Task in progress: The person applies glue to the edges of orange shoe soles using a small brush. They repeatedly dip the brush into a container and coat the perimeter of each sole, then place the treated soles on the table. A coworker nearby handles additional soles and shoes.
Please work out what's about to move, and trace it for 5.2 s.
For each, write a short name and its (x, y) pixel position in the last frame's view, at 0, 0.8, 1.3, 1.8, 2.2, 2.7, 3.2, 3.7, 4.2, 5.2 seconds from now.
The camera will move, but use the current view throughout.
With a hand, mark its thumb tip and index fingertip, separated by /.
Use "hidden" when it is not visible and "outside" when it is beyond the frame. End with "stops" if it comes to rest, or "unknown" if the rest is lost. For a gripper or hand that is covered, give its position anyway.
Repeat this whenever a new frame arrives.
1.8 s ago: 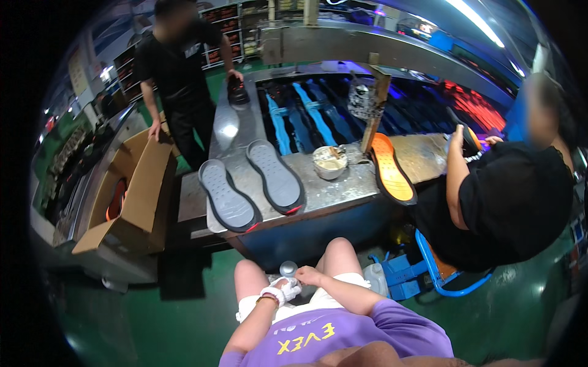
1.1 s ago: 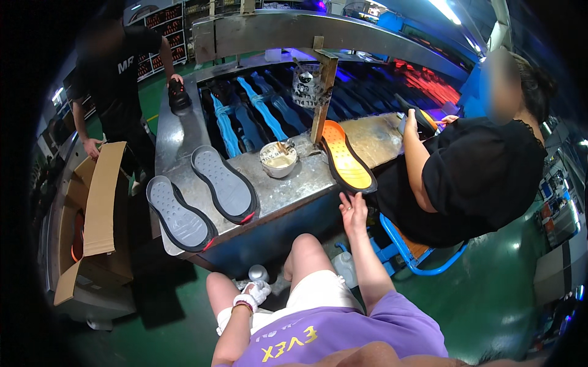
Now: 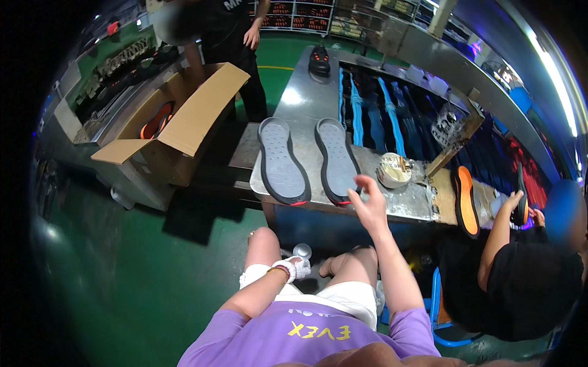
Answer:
grey sole with black rim: (337, 161) (294, 146) (286, 156) (286, 156) (283, 157) (279, 156) (309, 206) (430, 236) (452, 197) (452, 196)
grey sole with black rim: (282, 161) (282, 161) (282, 161) (282, 161) (273, 165) (268, 165) (288, 211) (409, 230) (437, 193) (439, 194)
left hand: (307, 271)/(307, 272) (313, 259)/(310, 262) (307, 260)/(306, 260) (308, 261)/(309, 261) (309, 262)/(310, 262) (308, 261)/(305, 262) (300, 253)/(301, 252) (304, 264)/(304, 263) (305, 261)/(303, 264) (325, 235)/(331, 224)
right hand: (348, 192)/(360, 177) (284, 147)/(313, 124) (328, 154)/(336, 161) (337, 178)/(307, 189) (330, 170)/(298, 180) (308, 163)/(290, 177) (343, 236)/(323, 229) (435, 272)/(417, 254) (457, 215)/(442, 216) (348, 257)/(348, 254)

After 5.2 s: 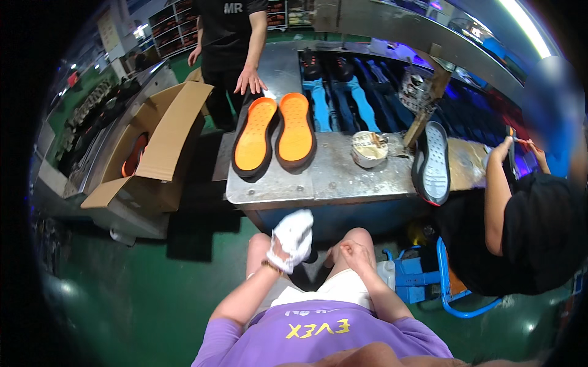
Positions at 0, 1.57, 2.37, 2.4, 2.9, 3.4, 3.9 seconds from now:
orange sole with black rim: (295, 131) (295, 131) (291, 160) (289, 160) (301, 157) (278, 150) (236, 151)
small glue brush: (379, 140) (363, 146) (370, 142) (368, 142) (369, 144) (370, 144) (329, 201)
left hand: (308, 233)/(311, 221) (291, 185)/(289, 177) (274, 197)/(269, 188) (271, 194)/(265, 184) (284, 170)/(291, 169) (288, 187)/(279, 172) (283, 199)/(261, 191)
right hand: (342, 247)/(343, 244) (362, 149)/(367, 147) (367, 145)/(372, 142) (367, 145)/(372, 142) (371, 147)/(374, 144) (373, 147)/(376, 145) (336, 209)/(343, 207)

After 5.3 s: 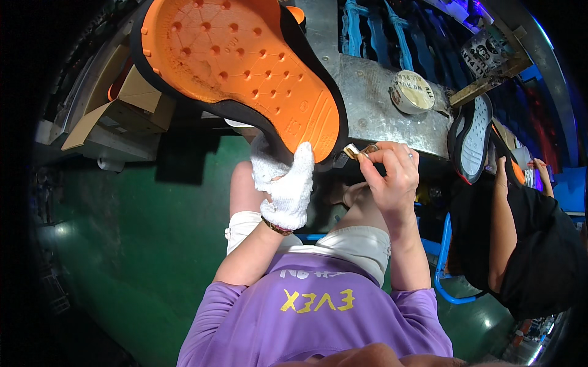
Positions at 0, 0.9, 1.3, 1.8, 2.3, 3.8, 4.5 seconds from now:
orange sole with black rim: (246, 73) (249, 75) (252, 75) (259, 80) (252, 78) (253, 80) (247, 83)
small glue brush: (360, 151) (349, 160) (348, 169) (347, 184) (360, 171) (352, 180) (363, 179)
left hand: (309, 148)/(274, 122) (307, 146)/(282, 124) (306, 149)/(280, 131) (309, 150)/(281, 131) (313, 157)/(282, 131) (312, 158)/(289, 138) (314, 162)/(299, 144)
right hand: (363, 160)/(372, 159) (352, 175)/(359, 170) (354, 185)/(360, 182) (354, 195)/(361, 194) (363, 182)/(372, 181) (357, 193)/(363, 191) (365, 191)/(374, 189)

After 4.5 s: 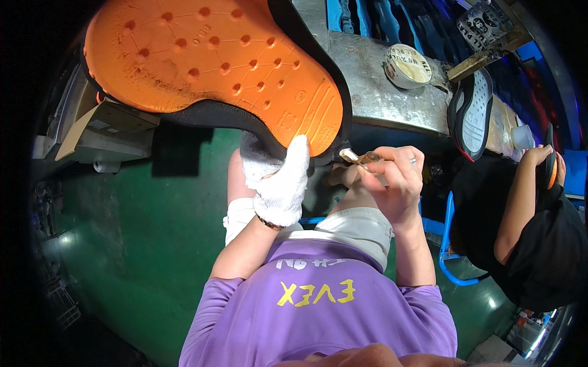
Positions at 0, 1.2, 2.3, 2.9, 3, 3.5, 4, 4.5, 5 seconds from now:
orange sole with black rim: (228, 66) (225, 67) (228, 66) (350, 56) (349, 58) stops
orange sole with black rim: hidden hidden hidden (251, 28) (251, 28) (251, 28) (255, 55) (220, 50) (180, 65)
small glue brush: (358, 158) (350, 172) (353, 167) (396, 157) (410, 133) (411, 66) (412, 66) (406, 96) (336, 143)
left hand: (304, 142)/(287, 124) (300, 139)/(281, 121) (306, 141)/(283, 121) (336, 72)/(318, 60) (331, 68)/(319, 56) (247, 107)/(241, 102) (195, 99)/(215, 88) (261, 109)/(242, 86) (275, 139)/(260, 120)
right hand: (362, 170)/(371, 168) (356, 186)/(364, 182) (356, 183)/(365, 178) (401, 164)/(409, 165) (418, 142)/(425, 143) (410, 67)/(416, 67) (412, 67)/(420, 67) (418, 100)/(425, 100) (342, 155)/(351, 153)

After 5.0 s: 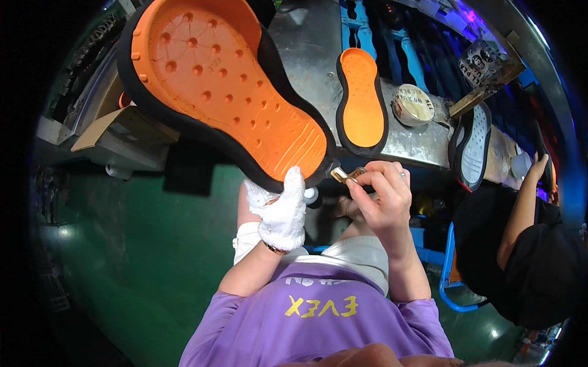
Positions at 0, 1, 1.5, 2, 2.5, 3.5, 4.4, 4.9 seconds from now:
orange sole with black rim: (230, 94) (241, 102) (245, 106) (239, 106) (235, 98) (244, 79) (216, 88) (224, 86)
small glue brush: (348, 175) (357, 169) (344, 185) (348, 188) (397, 146) (426, 108) (348, 161) (351, 158)
left hand: (297, 168)/(284, 150) (303, 174)/(296, 158) (305, 181)/(306, 163) (305, 183)/(300, 158) (286, 175)/(263, 155) (271, 148)/(251, 132) (293, 167)/(263, 143) (297, 164)/(297, 143)
right hand: (353, 186)/(361, 184) (359, 179)/(368, 178) (348, 198)/(357, 194) (354, 200)/(362, 200) (401, 156)/(409, 156) (429, 111)/(435, 110) (352, 175)/(360, 174) (354, 173)/(361, 171)

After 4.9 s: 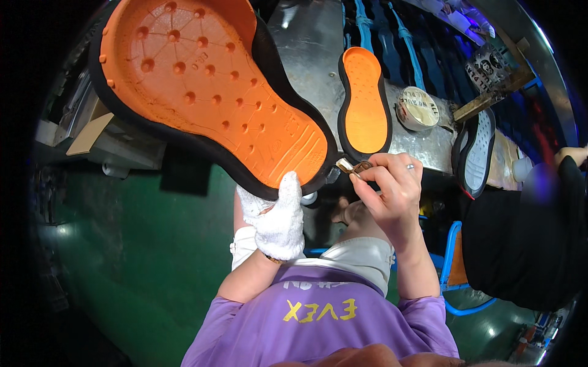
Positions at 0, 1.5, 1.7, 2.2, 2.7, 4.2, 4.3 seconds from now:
orange sole with black rim: (216, 95) (211, 104) (211, 104) (212, 108) (189, 124) (292, 94) (291, 94)
small glue brush: (354, 167) (349, 186) (342, 197) (340, 198) (337, 193) (433, 102) (430, 104)
left hand: (298, 176)/(297, 153) (288, 180)/(261, 158) (285, 181)/(256, 161) (297, 187)/(278, 160) (277, 195)/(267, 170) (282, 112)/(267, 96) (281, 112)/(265, 97)
right hand: (357, 182)/(365, 180) (354, 200)/(359, 201) (348, 213)/(356, 211) (347, 217)/(351, 212) (347, 208)/(353, 205) (442, 101)/(444, 105) (442, 101)/(443, 105)

